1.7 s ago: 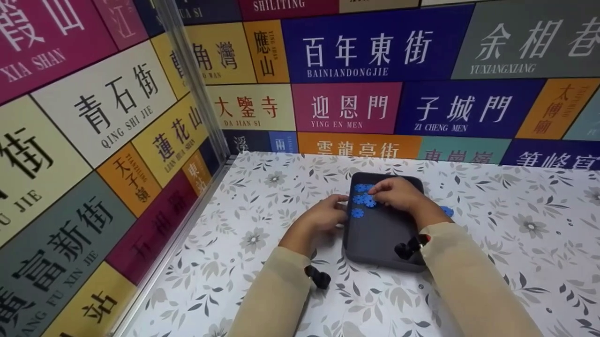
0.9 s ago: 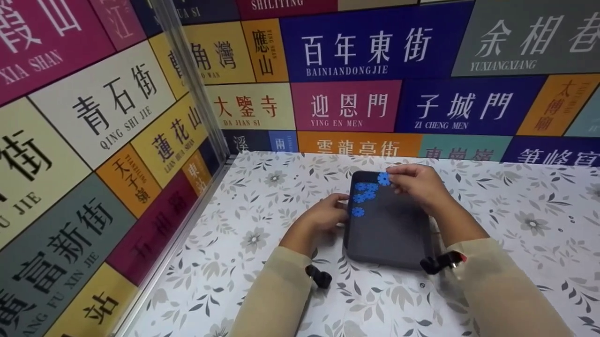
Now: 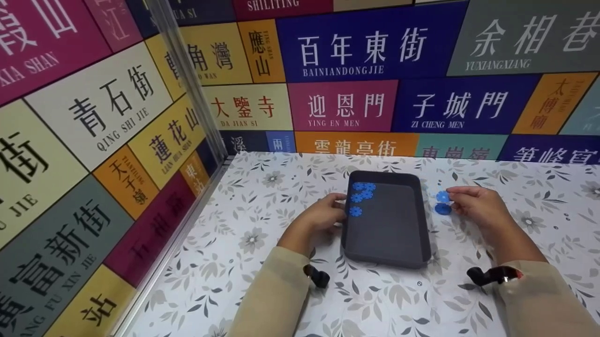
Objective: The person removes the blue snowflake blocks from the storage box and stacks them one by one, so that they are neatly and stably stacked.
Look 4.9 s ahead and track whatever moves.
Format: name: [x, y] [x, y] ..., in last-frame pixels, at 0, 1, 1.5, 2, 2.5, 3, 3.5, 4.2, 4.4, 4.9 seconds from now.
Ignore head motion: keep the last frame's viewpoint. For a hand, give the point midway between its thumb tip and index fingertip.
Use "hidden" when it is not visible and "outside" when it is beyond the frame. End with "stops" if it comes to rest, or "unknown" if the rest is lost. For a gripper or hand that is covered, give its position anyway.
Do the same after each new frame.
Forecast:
right hand: [449, 188] [452, 196] [451, 187] [418, 169] [383, 157] [377, 166] [373, 184] [372, 191] stops

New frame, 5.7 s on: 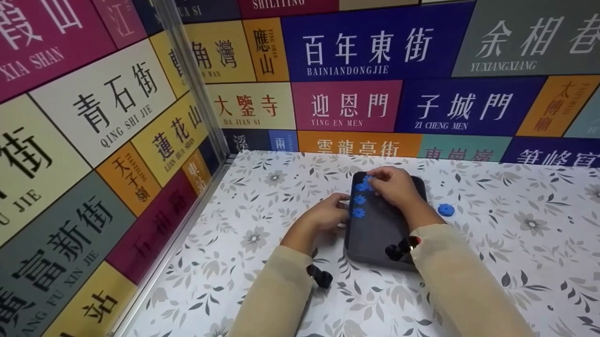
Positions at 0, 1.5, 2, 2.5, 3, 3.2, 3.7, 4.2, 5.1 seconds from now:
blue snowflake block: [368, 183] [449, 190] [446, 204] stops
right hand: [374, 173] [456, 182] [455, 193] [454, 196] [455, 196] [455, 192] [439, 184] [414, 174] [388, 158]

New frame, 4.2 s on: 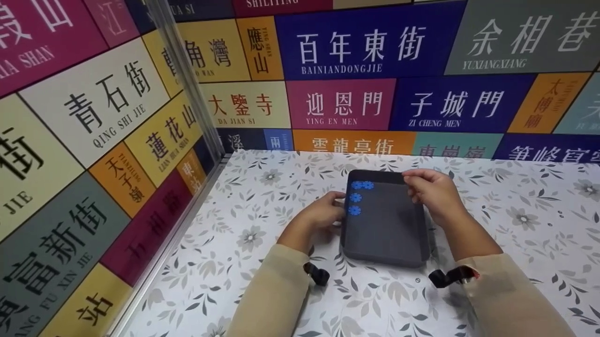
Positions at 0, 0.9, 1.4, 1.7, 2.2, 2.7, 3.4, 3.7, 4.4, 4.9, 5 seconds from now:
blue snowflake block: [367, 185] [367, 185] [367, 185] [365, 186] [367, 186] [369, 186] [366, 185] [365, 170] [405, 169] [442, 185] [444, 188]
right hand: [408, 171] [383, 156] [377, 175] [376, 178] [375, 180] [374, 182] [373, 175] [372, 161] [414, 160] [451, 178] [451, 181]

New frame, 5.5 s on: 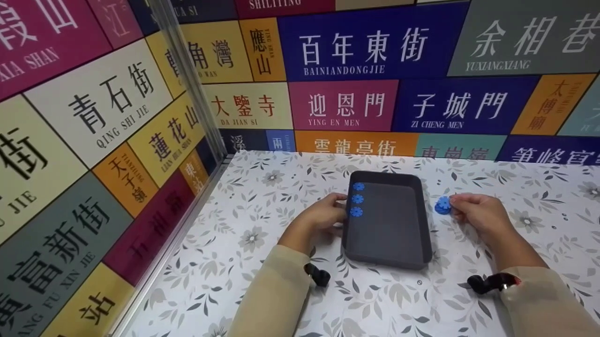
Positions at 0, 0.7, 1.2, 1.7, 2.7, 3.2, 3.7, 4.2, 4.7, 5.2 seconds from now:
right hand: [451, 195] [453, 196] [453, 194] [443, 187] [400, 191] [384, 179] [365, 170] [362, 192] [362, 205] [364, 206]

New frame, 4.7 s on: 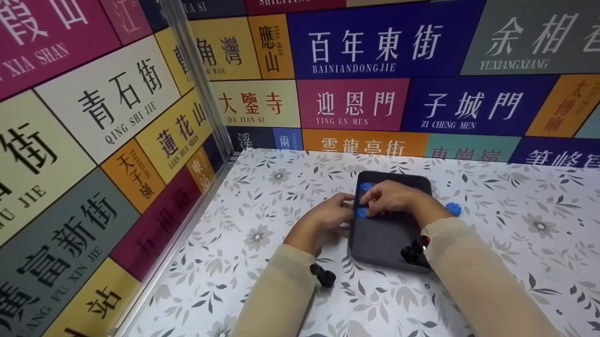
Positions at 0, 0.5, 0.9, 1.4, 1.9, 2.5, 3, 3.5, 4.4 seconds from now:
blue snowflake block: [362, 212] [363, 211] [363, 210] [367, 200] [376, 187] [435, 196] [456, 199] [454, 206] [453, 208]
right hand: [370, 205] [372, 207] [371, 203] [373, 190] [383, 178] [444, 185] [462, 191] stops

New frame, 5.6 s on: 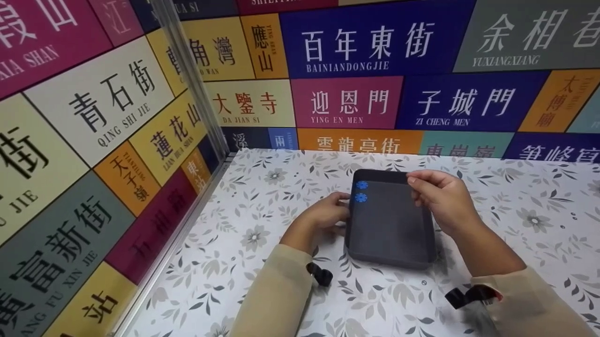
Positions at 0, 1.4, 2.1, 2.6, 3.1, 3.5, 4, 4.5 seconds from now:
blue snowflake block: [361, 197] [361, 197] [361, 197] [361, 197] [362, 194] [362, 182] [359, 162] [403, 157]
right hand: [412, 174] [376, 155] [367, 186] [368, 190] [368, 190] [371, 173] [370, 153] [411, 148]

